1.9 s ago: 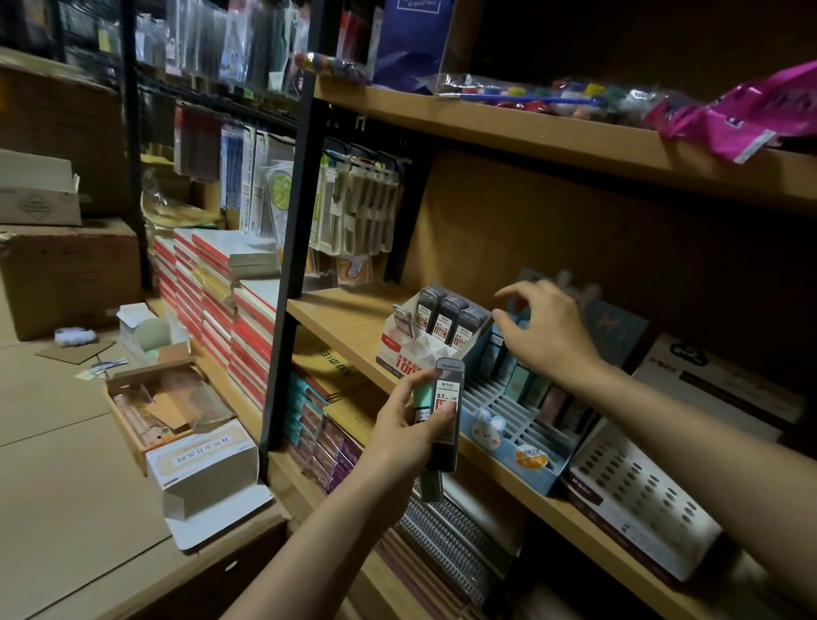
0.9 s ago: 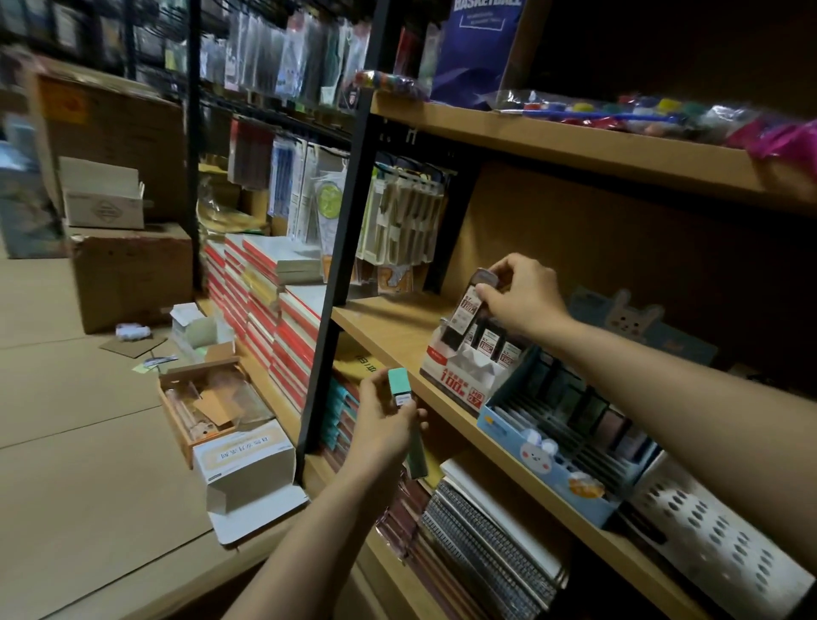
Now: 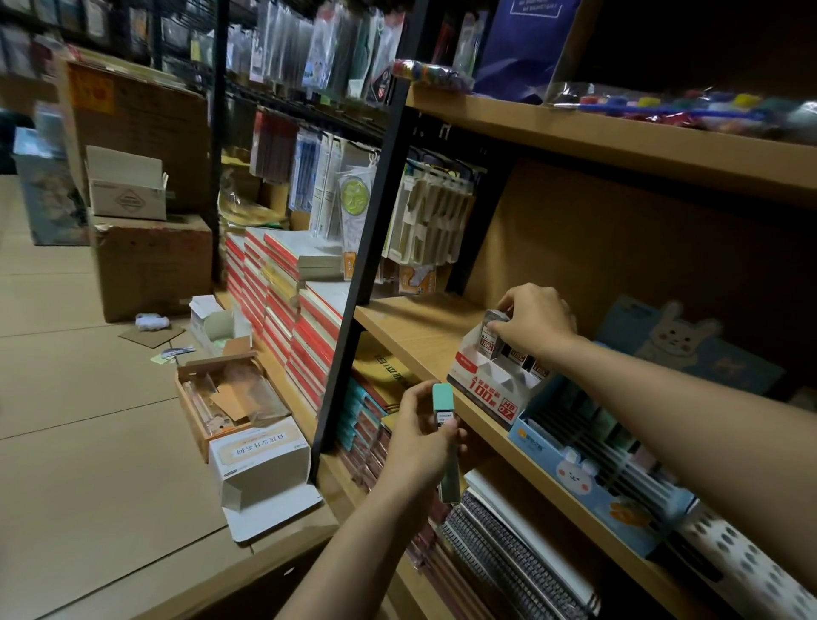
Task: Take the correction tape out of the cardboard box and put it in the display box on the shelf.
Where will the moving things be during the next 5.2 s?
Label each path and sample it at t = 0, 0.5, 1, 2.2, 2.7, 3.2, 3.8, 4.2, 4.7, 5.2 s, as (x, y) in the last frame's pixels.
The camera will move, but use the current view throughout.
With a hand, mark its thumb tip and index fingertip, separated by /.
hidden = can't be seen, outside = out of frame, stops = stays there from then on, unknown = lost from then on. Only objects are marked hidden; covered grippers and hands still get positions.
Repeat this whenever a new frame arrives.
green-capped slim case: (447, 441) (451, 440) (539, 456) (644, 416) stops
left hand: (454, 421)/(442, 378) (459, 419)/(446, 377) (551, 448)/(549, 424) (615, 561)/(633, 494) (616, 569)/(636, 495) outside outside outside outside outside
right hand: (489, 321)/(495, 314) (501, 322)/(508, 304) (547, 420)/(547, 394) (656, 384)/(667, 376) (651, 402)/(668, 369) outside outside outside outside outside

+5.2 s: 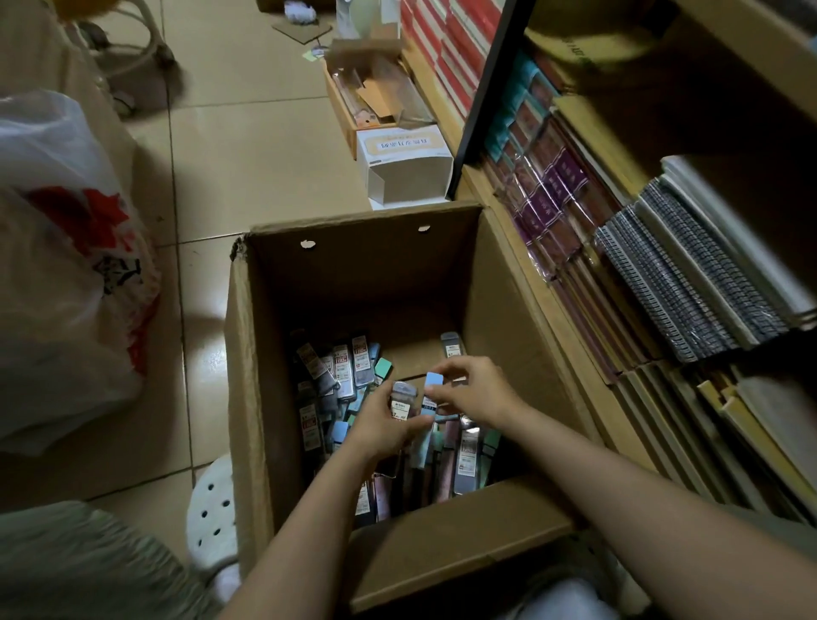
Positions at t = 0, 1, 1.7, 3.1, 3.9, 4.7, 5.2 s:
black case with white label: (400, 412) (402, 368) outside outside outside outside outside
blue-capped slim case: (426, 417) (421, 379) outside outside outside outside outside
pink-capped slim case: hidden (456, 379) outside outside outside stops
left hand: (432, 416)/(412, 390) (430, 373)/(420, 360) outside outside outside outside outside
right hand: (425, 387)/(429, 372) (460, 373)/(472, 347) unknown

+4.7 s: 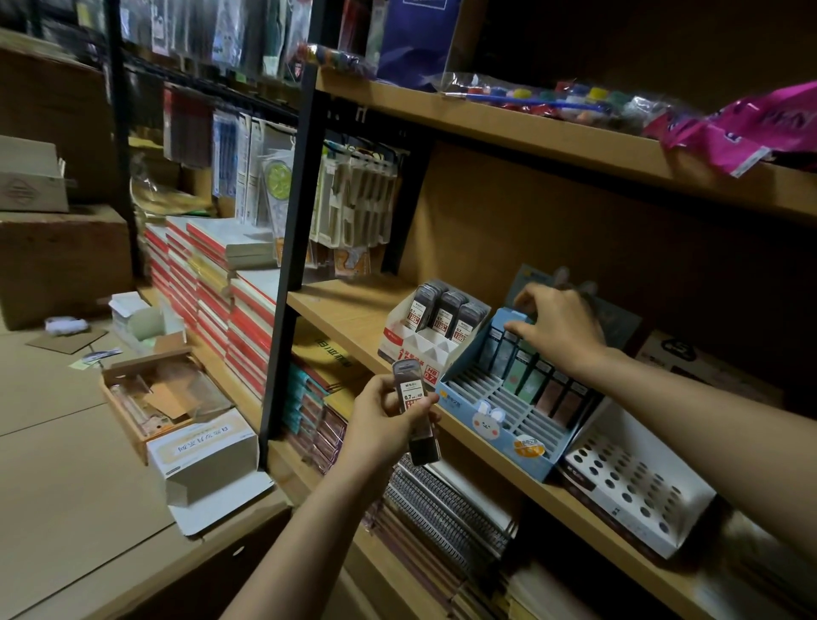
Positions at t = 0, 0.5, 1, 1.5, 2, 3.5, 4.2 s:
black case with white label: (415, 409) (417, 400) (432, 355) (440, 285) (425, 295) hidden hidden
left hand: (431, 399)/(418, 378) (422, 392)/(423, 372) (420, 393)/(417, 376) (457, 366)/(387, 311) (454, 364)/(394, 309) outside outside
right hand: (505, 320)/(515, 306) (515, 301)/(525, 319) (435, 331)/(432, 315) (445, 260)/(448, 255) (421, 271)/(429, 265) outside outside

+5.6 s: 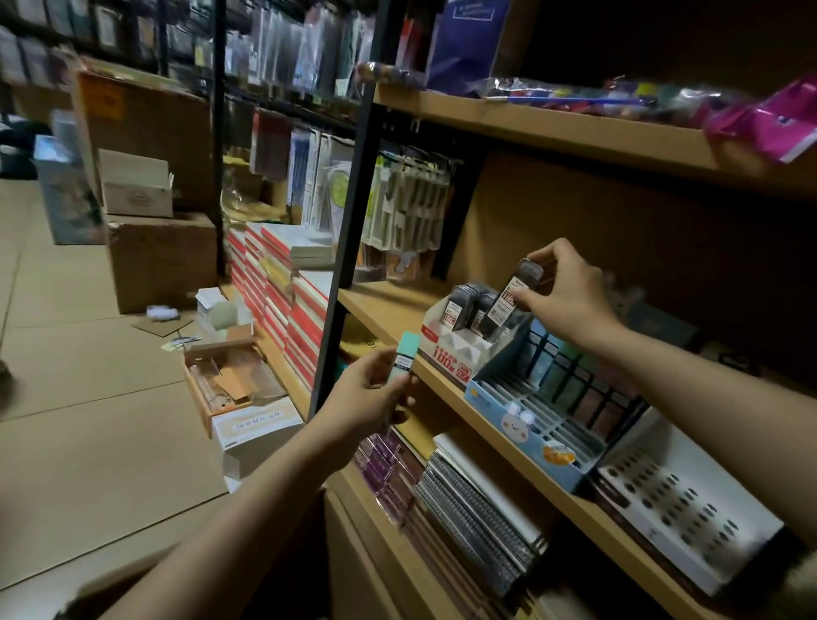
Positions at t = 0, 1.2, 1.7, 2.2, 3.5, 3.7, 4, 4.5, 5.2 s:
black case with white label: (507, 302) (500, 326) stops
green-capped slim case: (401, 371) (414, 362) (534, 369) (566, 367) (554, 372) stops
left hand: (405, 372)/(411, 345) (414, 366)/(416, 346) (513, 401)/(513, 385) (531, 474)/(542, 423) outside outside outside outside outside
right hand: (508, 291)/(528, 264) (468, 287)/(462, 263) (541, 354)/(549, 333) (570, 351)/(579, 328) outside outside outside outside outside

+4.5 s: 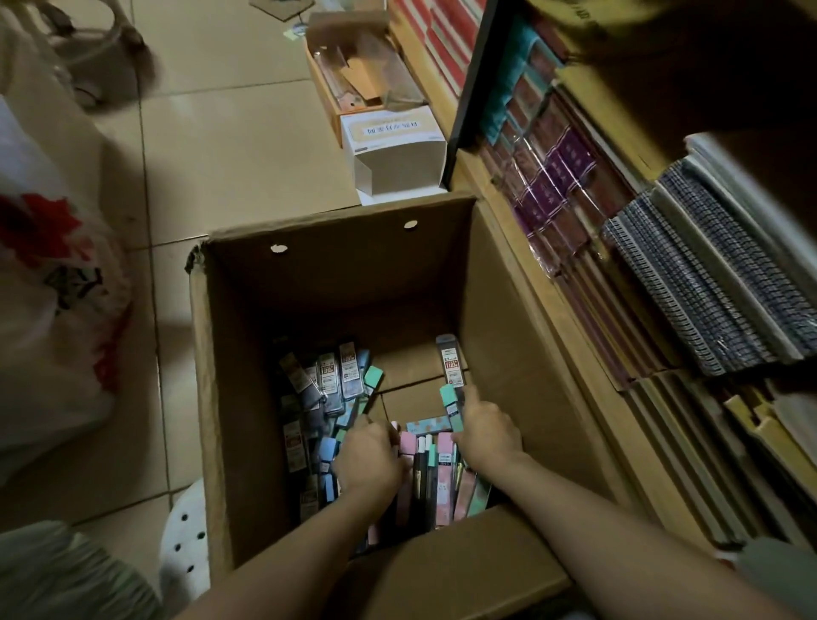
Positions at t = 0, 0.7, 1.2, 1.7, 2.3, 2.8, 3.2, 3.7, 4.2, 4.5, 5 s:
pink-capped slim case: (406, 473) (405, 413) (404, 384) (353, 366) (351, 364) (435, 216) hidden hidden hidden outside hidden
green-capped slim case: (454, 415) (456, 429) (435, 395) (386, 373) (383, 375) (459, 263) (797, 60) outside outside outside outside
black case with white label: (451, 364) (451, 364) (451, 364) (447, 361) (428, 371) (531, 287) outside hidden outside outside outside
left hand: (407, 450)/(390, 430) (415, 407)/(403, 409) (425, 377)/(423, 375) (383, 363)/(383, 361) (382, 366)/(380, 363) (476, 248)/(472, 232) outside outside outside outside outside
right hand: (456, 428)/(462, 389) (454, 441)/(454, 436) (436, 405)/(440, 380) (423, 397)/(435, 353) (429, 383)/(439, 330) (508, 313)/(585, 222) unknown

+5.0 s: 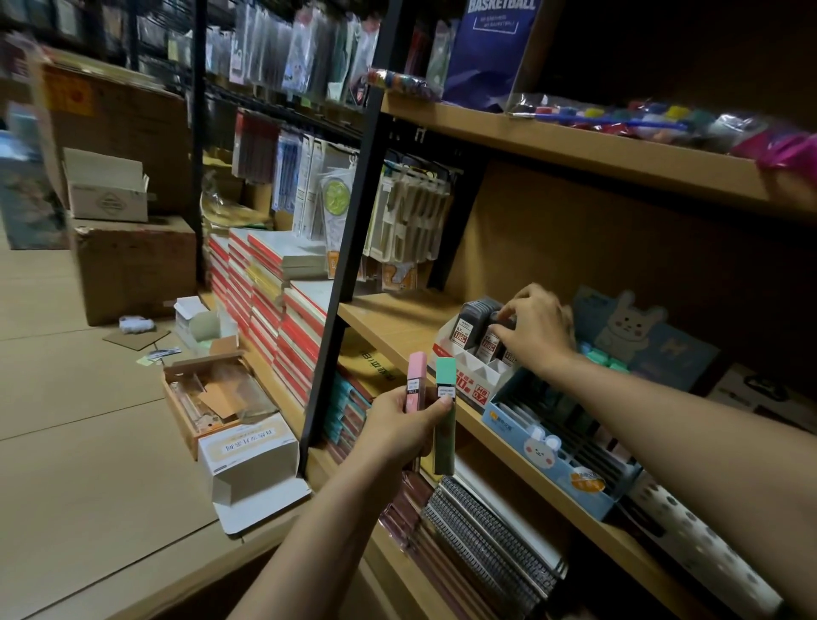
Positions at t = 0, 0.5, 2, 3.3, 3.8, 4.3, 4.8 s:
pink-capped slim case: (415, 390) (455, 408) (506, 435) (618, 415) (622, 424) (624, 444) hidden
green-capped slim case: (444, 414) (483, 436) (591, 403) (595, 402) (595, 402) (595, 402) hidden
left hand: (449, 392)/(449, 394) (493, 421)/(494, 422) (521, 461)/(517, 425) (572, 526)/(599, 468) (578, 540)/(591, 470) outside outside
right hand: (494, 324)/(499, 317) (489, 405)/(487, 375) (604, 387)/(615, 358) (619, 409)/(632, 384) (641, 398)/(642, 376) outside outside

